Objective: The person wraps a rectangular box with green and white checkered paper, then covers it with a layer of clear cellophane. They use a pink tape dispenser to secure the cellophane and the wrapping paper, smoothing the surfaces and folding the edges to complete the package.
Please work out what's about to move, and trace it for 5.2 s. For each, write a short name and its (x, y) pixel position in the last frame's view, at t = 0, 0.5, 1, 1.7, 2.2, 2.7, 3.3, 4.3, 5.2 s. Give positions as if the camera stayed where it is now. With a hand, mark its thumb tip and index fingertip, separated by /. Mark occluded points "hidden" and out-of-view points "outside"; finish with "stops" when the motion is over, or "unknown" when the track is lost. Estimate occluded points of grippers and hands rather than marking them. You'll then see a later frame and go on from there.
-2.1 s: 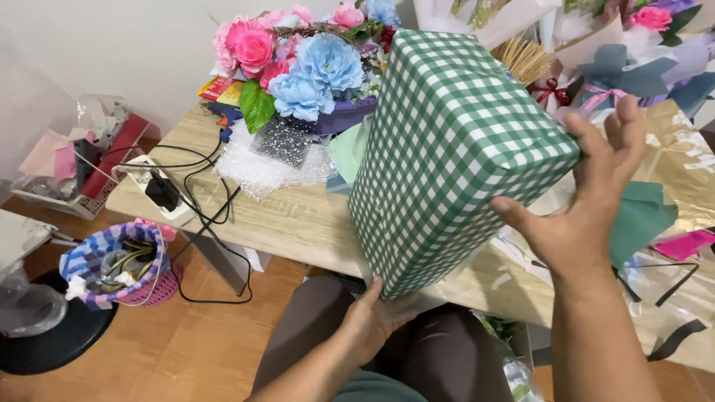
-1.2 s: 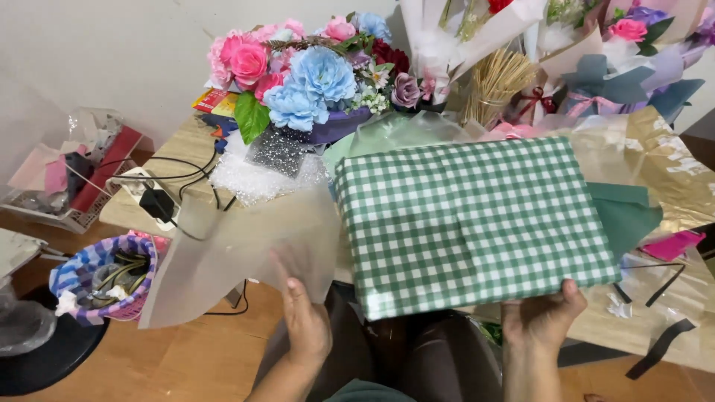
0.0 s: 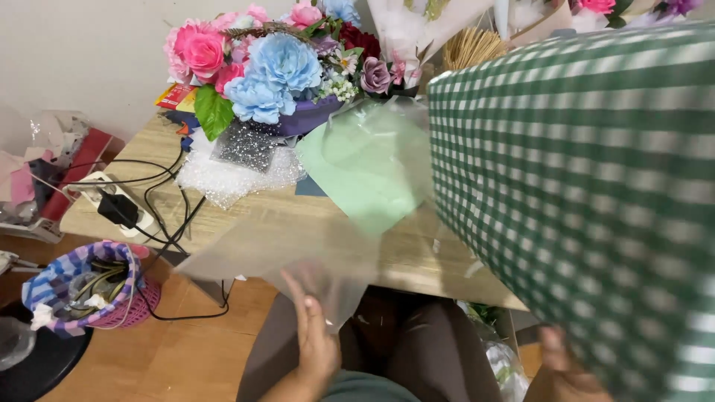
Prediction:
green and white checkered box: (581, 201) (452, 216) (432, 216) stops
clear cellophane sheet: (293, 255) (144, 325) (188, 304) (389, 179) (403, 206) (405, 210) (403, 211) (390, 206) (388, 201)
left hand: (307, 299)/(283, 276) (263, 347)/(207, 357) (268, 332)/(294, 311) (293, 251)/(344, 221) (320, 258)/(349, 221) (321, 256)/(344, 221) (324, 256)/(335, 222) (321, 244)/(339, 232) (359, 208)/(341, 173)
right hand: (530, 324)/(585, 299) (365, 280)/(337, 271) (411, 318)/(425, 243) (443, 194)/(476, 127) (469, 213)/(463, 195) (476, 218)/(470, 199) (463, 222)/(462, 202) (450, 227)/(440, 219) (447, 223)/(441, 220)

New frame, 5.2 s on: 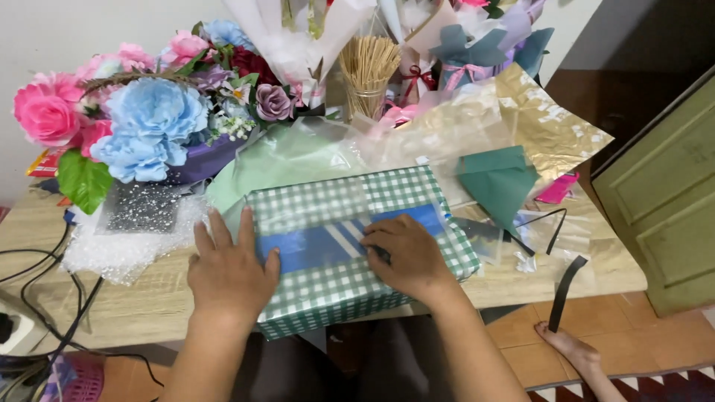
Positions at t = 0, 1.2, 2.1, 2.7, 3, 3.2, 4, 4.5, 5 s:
gold and black wrapping sheet: (542, 125) (542, 125) (492, 127) (535, 127) stops
dark green folded paper: (499, 182) (499, 182) (480, 185) (488, 183) stops
left hand: (277, 256)/(252, 220) (331, 267)/(300, 214) (331, 262)/(299, 213) (328, 266)/(298, 219) (328, 266)/(298, 218) (328, 265)/(299, 218) stops
right hand: (371, 251)/(366, 247) (628, 173)/(641, 166) (494, 180)/(488, 171) (576, 169)/(574, 183) (576, 171)/(574, 179) (578, 171)/(578, 175) (581, 181)/(584, 183) (573, 182)/(571, 181) (566, 208)/(573, 188)

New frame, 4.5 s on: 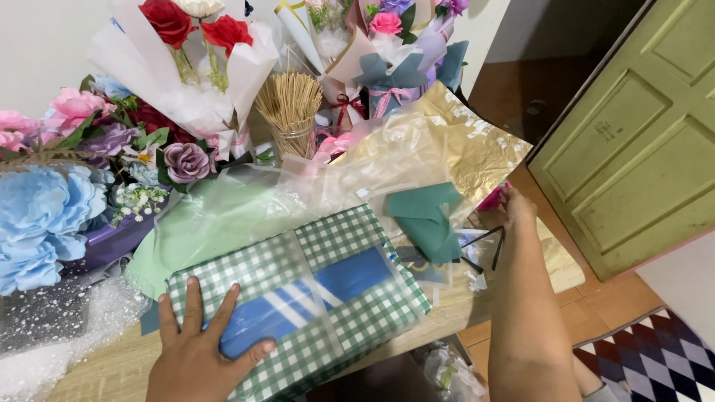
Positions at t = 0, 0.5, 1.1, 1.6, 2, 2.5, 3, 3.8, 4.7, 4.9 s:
clear cellophane sheet: (252, 305) (252, 313) (256, 326) (248, 328) (248, 330) (245, 332) (245, 331) (248, 324) (249, 319) (255, 313)
left hand: (270, 334)/(233, 284) (268, 338)/(229, 289) (269, 349)/(234, 289) (262, 352)/(229, 299) (263, 354)/(228, 300) (262, 354)/(229, 299) (261, 355)/(228, 299) (264, 348)/(228, 297) (267, 338)/(231, 286) (269, 339)/(230, 286)
right hand: (506, 190)/(504, 189) (506, 211)/(509, 190) (356, 220)/(354, 222) (329, 228)/(323, 219) (298, 244)/(295, 244) (302, 253)/(289, 237) (300, 245)/(293, 229) (311, 239)/(326, 209) (524, 182)/(522, 184) (501, 178)/(503, 181)

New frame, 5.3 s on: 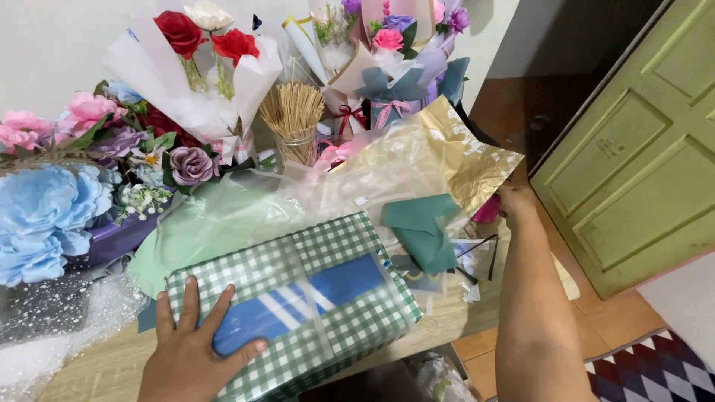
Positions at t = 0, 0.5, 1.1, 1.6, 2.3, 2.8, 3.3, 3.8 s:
clear cellophane sheet: (248, 307) (247, 305) (249, 307) (252, 308) (252, 313) (246, 325) (242, 324) (236, 327)
left hand: (262, 334)/(228, 287) (262, 332)/(227, 285) (262, 334)/(227, 283) (262, 335)/(229, 283) (262, 336)/(229, 283) (259, 348)/(227, 293) (255, 348)/(223, 296) (251, 350)/(220, 297)
right hand: (499, 188)/(501, 193) (503, 197)/(507, 200) (499, 200)/(503, 202) (496, 199)/(503, 206) (489, 227)/(502, 212) (399, 218)/(395, 205) (319, 316)/(324, 308) (330, 325)/(321, 315)

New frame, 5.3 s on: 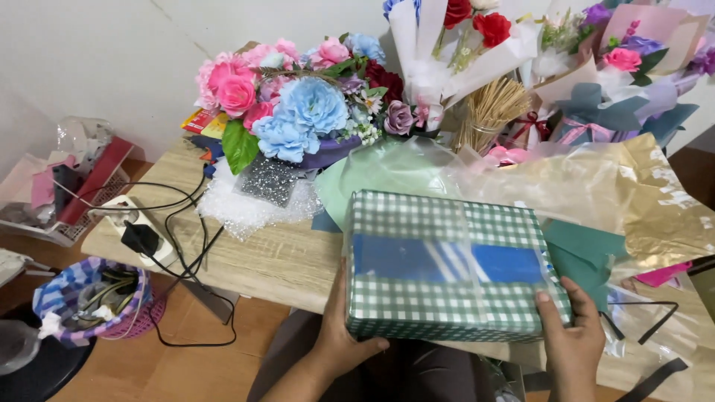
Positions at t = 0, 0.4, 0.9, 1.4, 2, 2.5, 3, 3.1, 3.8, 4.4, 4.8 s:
green and white checkered box: (449, 266) (430, 185) (491, 240) (477, 229) (422, 243) (421, 244) (426, 240) stops
clear cellophane sheet: (413, 259) (464, 226) (508, 305) (478, 290) hidden hidden hidden hidden hidden hidden hidden
gold and black wrapping sheet: (648, 207) (648, 207) (648, 207) (648, 207) (648, 207) (648, 207) (648, 207) (648, 207) (648, 207) (586, 197) (589, 197)
dark green folded paper: (583, 257) (583, 257) (583, 257) (583, 257) (583, 257) (583, 257) (583, 257) (583, 257) (583, 257) (561, 260) (561, 259)
left hand: (387, 340)/(342, 262) (407, 336)/(431, 208) (490, 283)/(507, 260) (404, 183)/(422, 159) (364, 323)/(380, 310) (414, 343)/(411, 319) (411, 326)/(411, 317) (411, 326)/(413, 317) (405, 328)/(407, 315) (403, 333)/(405, 319) (408, 330)/(408, 319)
right hand: (544, 294)/(563, 281) (414, 319)/(450, 278) (628, 186)/(605, 125) (552, 181)/(552, 148) (460, 343)/(487, 325) (450, 343)/(464, 327) unknown

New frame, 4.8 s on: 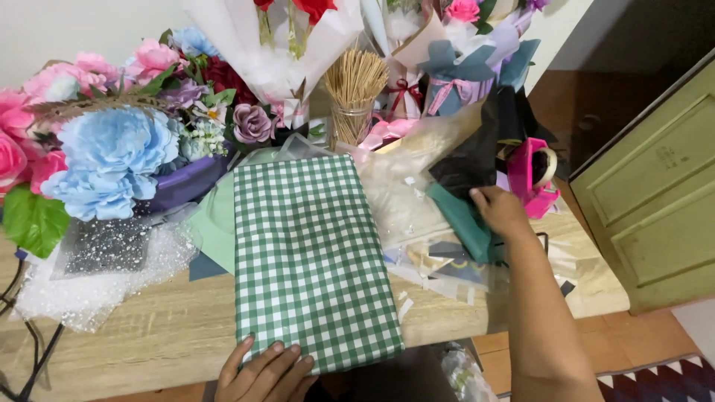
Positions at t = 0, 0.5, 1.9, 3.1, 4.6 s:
pink tape dispenser: (533, 179) (551, 196) (611, 243) (575, 239) (575, 239)
gold and black wrapping sheet: (467, 156) (518, 151) stops
dark green folded paper: (460, 221) (474, 209) stops
right hand: (477, 189)/(480, 186) (533, 191)/(561, 182) (601, 272)/(634, 270) (609, 255)/(604, 261) (609, 268)/(614, 265)

